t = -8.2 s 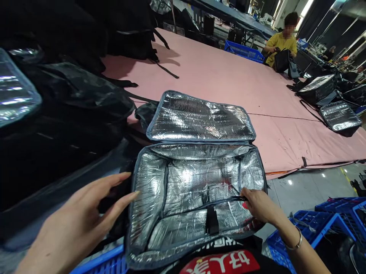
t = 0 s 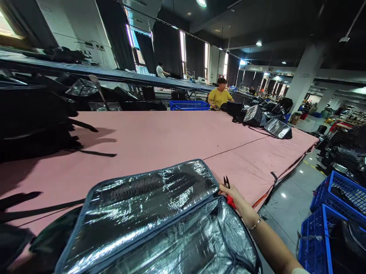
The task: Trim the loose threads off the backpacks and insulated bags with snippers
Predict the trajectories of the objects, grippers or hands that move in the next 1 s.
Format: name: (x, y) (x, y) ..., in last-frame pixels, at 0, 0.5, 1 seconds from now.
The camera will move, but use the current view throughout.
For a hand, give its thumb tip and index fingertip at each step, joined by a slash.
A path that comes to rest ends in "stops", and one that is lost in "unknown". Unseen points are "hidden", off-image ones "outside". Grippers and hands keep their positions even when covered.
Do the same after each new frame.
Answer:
black insulated backpack with silver and blue-grey linings: (163, 228) (168, 233) (159, 260)
right hand: (219, 186)/(214, 186) (213, 195)/(211, 179) (213, 192)/(212, 183)

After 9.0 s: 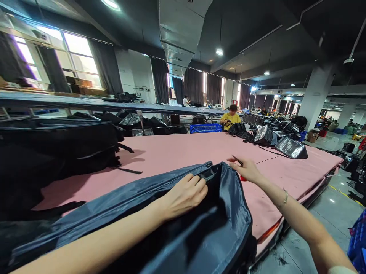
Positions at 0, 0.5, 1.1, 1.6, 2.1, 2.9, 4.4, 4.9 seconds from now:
black insulated backpack with silver and blue-grey linings: (174, 228) (173, 238) (144, 245) (136, 249) (118, 272) outside (141, 264) (145, 257)
black thread snippers with red ribbon: (238, 161) (216, 163) (213, 156) (215, 156) (216, 157) (218, 159) (182, 172) (177, 178)
left hand: (203, 189)/(201, 191) (219, 183)/(217, 185) (186, 189)/(195, 185) (130, 212)/(134, 221) (19, 252)/(26, 250) outside (153, 196)/(153, 197) (159, 191)/(150, 201)
right hand: (228, 164)/(228, 166) (211, 170)/(213, 172) (208, 162)/(211, 164) (209, 161)/(212, 163) (210, 161)/(213, 164) (211, 164)/(212, 166) (178, 181)/(181, 180) (182, 179)/(182, 175)

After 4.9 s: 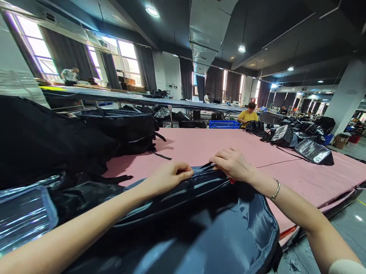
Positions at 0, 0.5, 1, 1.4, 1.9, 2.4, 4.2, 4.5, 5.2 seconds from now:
black insulated backpack with silver and blue-grey linings: (186, 225) (186, 226) (184, 225) (187, 225) (185, 225) (188, 225) hidden (168, 262) (179, 244)
black thread snippers with red ribbon: (208, 165) (205, 170) (204, 173) (203, 173) (208, 170) (210, 172) hidden outside (278, 251)
left hand: (196, 174)/(187, 181) (195, 174)/(187, 182) (194, 179)/(191, 186) (195, 179)/(191, 186) (193, 177)/(194, 180) (199, 180)/(198, 179) unknown
right hand: (213, 166)/(212, 163) (212, 163)/(212, 167) (210, 174)/(205, 170) (208, 173)/(203, 169) (212, 169)/(209, 167) (215, 170)/(213, 167) unknown

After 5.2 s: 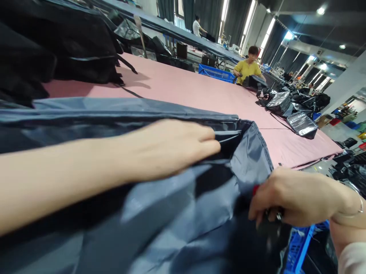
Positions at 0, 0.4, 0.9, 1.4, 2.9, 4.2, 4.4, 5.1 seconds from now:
black insulated backpack with silver and blue-grey linings: (149, 194) (165, 177) (161, 179) (165, 178) (157, 179) (156, 178) (156, 179) (158, 186)
black thread snippers with red ribbon: (269, 209) (257, 130) (255, 126) (259, 125) hidden hidden hidden (242, 137)
left hand: (199, 158)/(209, 161) (225, 136)/(228, 140) (235, 140)/(230, 141) (228, 149)/(225, 148) (224, 153)/(222, 151) (235, 140)/(226, 144) (236, 142)/(226, 146) (155, 170)/(163, 164)
right hand: (269, 213)/(254, 224) (258, 135)/(247, 126) (257, 133)/(245, 130) (256, 131)/(259, 120) (237, 130)/(235, 133) (236, 129)/(235, 130) (237, 128)/(235, 130) (236, 143)/(238, 136)

